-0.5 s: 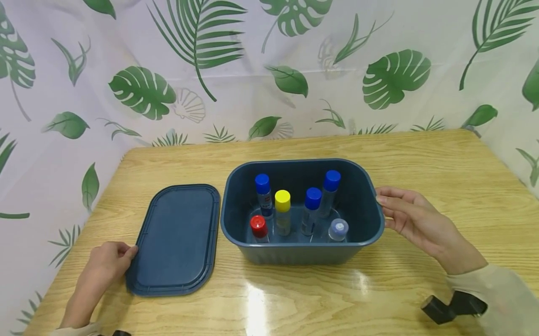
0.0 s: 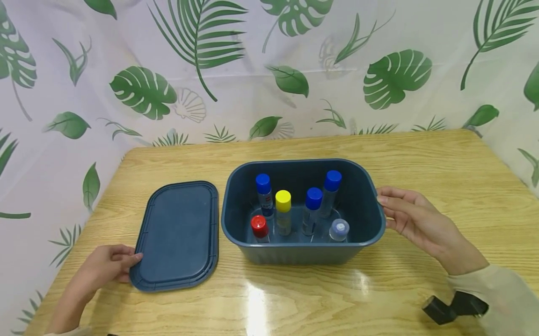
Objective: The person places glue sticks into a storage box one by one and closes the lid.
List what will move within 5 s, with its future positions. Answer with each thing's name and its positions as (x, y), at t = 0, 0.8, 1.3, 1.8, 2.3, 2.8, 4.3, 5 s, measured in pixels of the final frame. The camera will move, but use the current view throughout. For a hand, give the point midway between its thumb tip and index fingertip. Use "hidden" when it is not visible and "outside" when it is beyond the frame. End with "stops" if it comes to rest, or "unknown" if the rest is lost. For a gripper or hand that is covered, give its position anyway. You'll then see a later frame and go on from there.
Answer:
dark blue plastic lid: (176, 235) (180, 229) (171, 207) (172, 181) (180, 171) (194, 160) (270, 171) (290, 181)
left hand: (158, 247) (160, 244) (149, 230) (150, 212) (157, 205) (166, 199) (218, 198) (243, 204)

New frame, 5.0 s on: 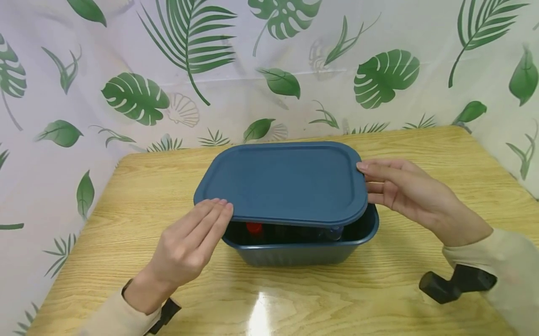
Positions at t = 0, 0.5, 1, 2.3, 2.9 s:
dark blue plastic lid: (283, 182) (291, 176) (297, 182) (298, 200) (299, 202)
left hand: (236, 206) (222, 193) (222, 186) (232, 208) (248, 185)
right hand: (357, 171) (369, 166) (372, 167) (364, 176) (349, 174)

